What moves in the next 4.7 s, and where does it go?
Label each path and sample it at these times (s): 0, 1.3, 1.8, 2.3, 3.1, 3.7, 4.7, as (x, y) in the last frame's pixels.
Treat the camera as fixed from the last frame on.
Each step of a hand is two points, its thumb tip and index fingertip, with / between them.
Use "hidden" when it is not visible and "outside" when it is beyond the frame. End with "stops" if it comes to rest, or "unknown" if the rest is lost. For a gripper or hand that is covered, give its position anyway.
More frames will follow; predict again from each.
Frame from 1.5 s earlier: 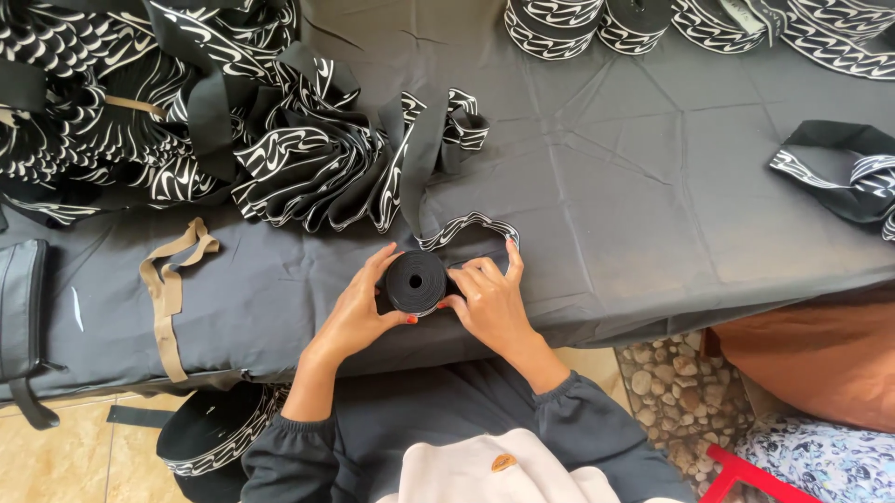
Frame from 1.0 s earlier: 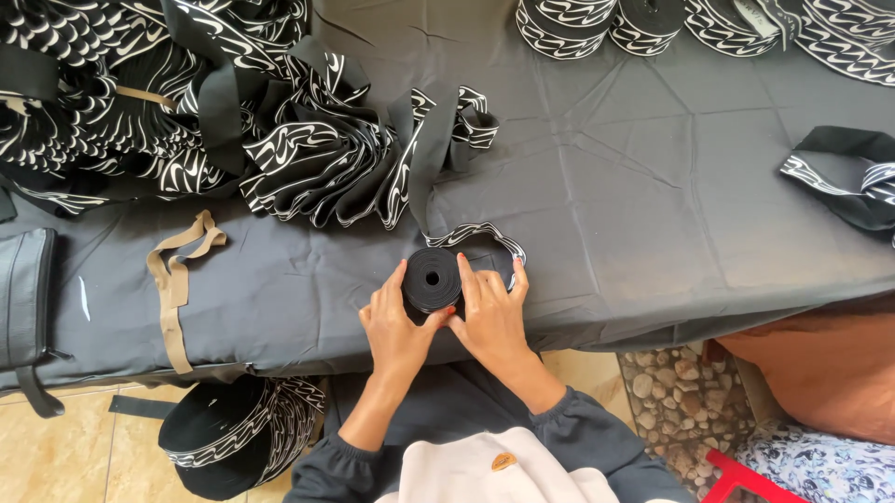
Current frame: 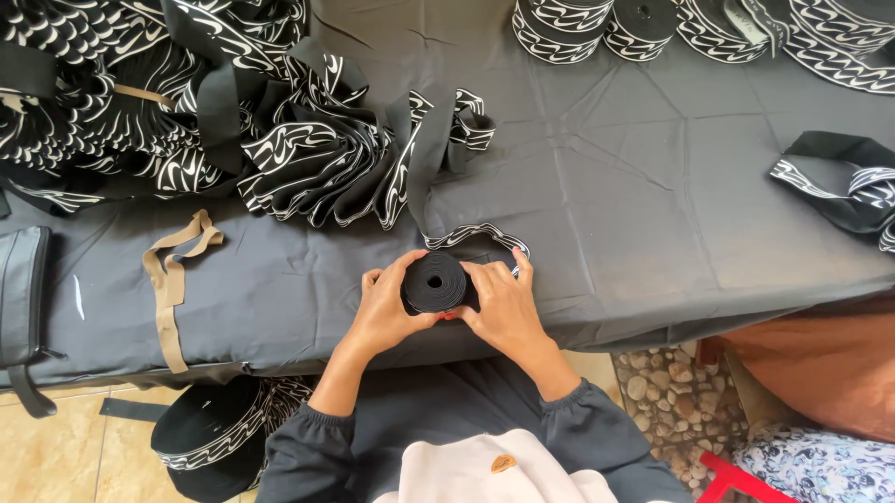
roll of black elastic band: (435, 282) (419, 283) (413, 277) (406, 279) (412, 271) (415, 269) (412, 263)
loose black band with white pattern: (478, 229) (462, 244) (449, 239) (436, 223) (450, 183) (448, 147) (576, 163)
left hand: (439, 320)/(425, 258) (411, 319)/(440, 255) (427, 304)/(404, 238) (418, 322)/(394, 239) (440, 288)/(423, 252) (443, 289)/(429, 259) (440, 281)/(427, 262)
right hand: (450, 314)/(462, 264) (447, 308)/(457, 287) (443, 304)/(449, 281) (442, 306)/(443, 287) (444, 314)/(447, 293) (440, 149)/(456, 125) (643, 155)/(669, 152)

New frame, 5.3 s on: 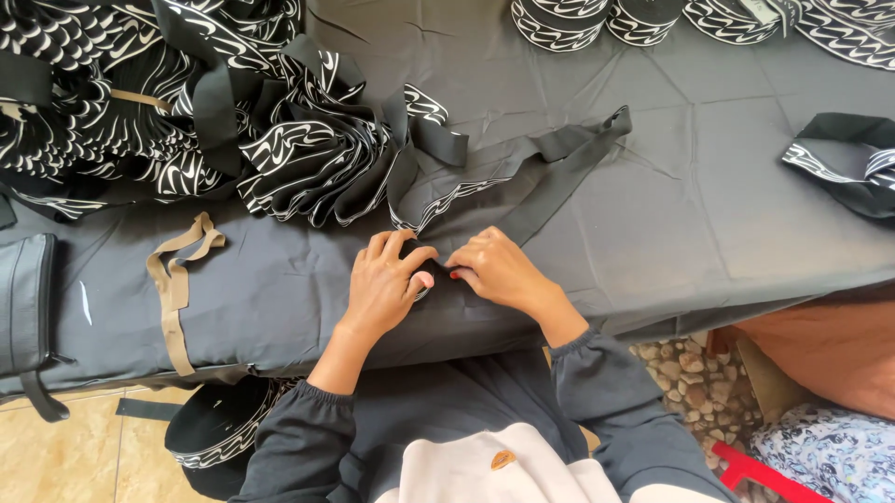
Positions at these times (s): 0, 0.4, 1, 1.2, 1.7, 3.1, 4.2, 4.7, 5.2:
roll of black elastic band: (415, 268) (417, 269) (420, 271) (420, 272) (424, 276) (427, 278) (429, 280) (436, 277) (427, 278)
loose black band with white pattern: (573, 161) (575, 169) (581, 177) (583, 180) (591, 192) (590, 184) (575, 188) stops
left hand: (436, 278)/(431, 256) (433, 276)/(434, 252) (431, 268)/(435, 253) (427, 261)/(433, 242) (435, 312)/(401, 242) (426, 319)/(422, 236) (462, 328)/(439, 250) (463, 337)/(455, 247) (435, 309)/(434, 245)
right hand: (456, 273)/(453, 269) (440, 307)/(440, 303) (431, 313)/(429, 308) (428, 308)/(431, 302) (466, 282)/(462, 276) (466, 289)/(467, 285) (465, 309)/(462, 306) (468, 312)/(463, 306) (473, 309)/(462, 305)

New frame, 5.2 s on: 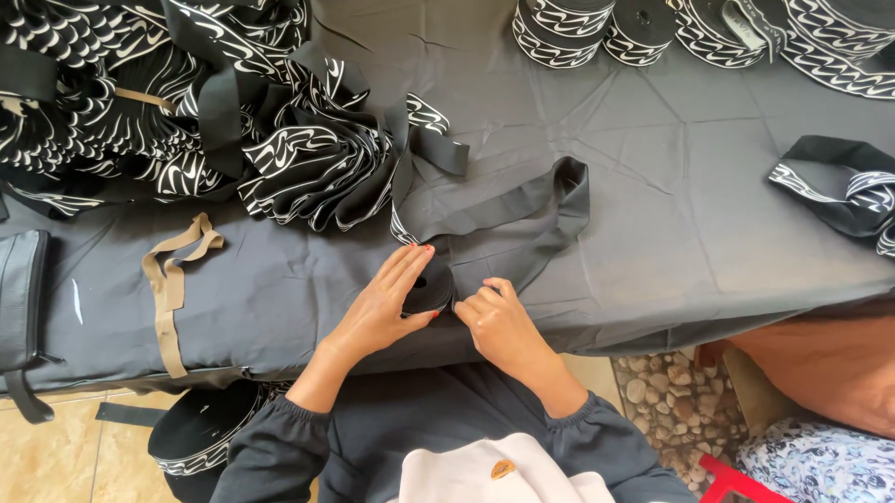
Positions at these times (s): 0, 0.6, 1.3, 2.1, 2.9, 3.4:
loose black band with white pattern: (571, 193) (568, 196) (566, 199) (566, 198) (540, 220) (527, 258)
left hand: (432, 314)/(434, 250) (440, 290)/(399, 239) (383, 317)/(367, 263) (441, 369)/(431, 265) (446, 318)/(429, 248) (419, 332)/(421, 246)
right hand: (470, 315)/(459, 311) (474, 304)/(458, 296) (453, 309)/(451, 290) (443, 321)/(446, 271) (457, 312)/(464, 304) (441, 321)/(451, 317)

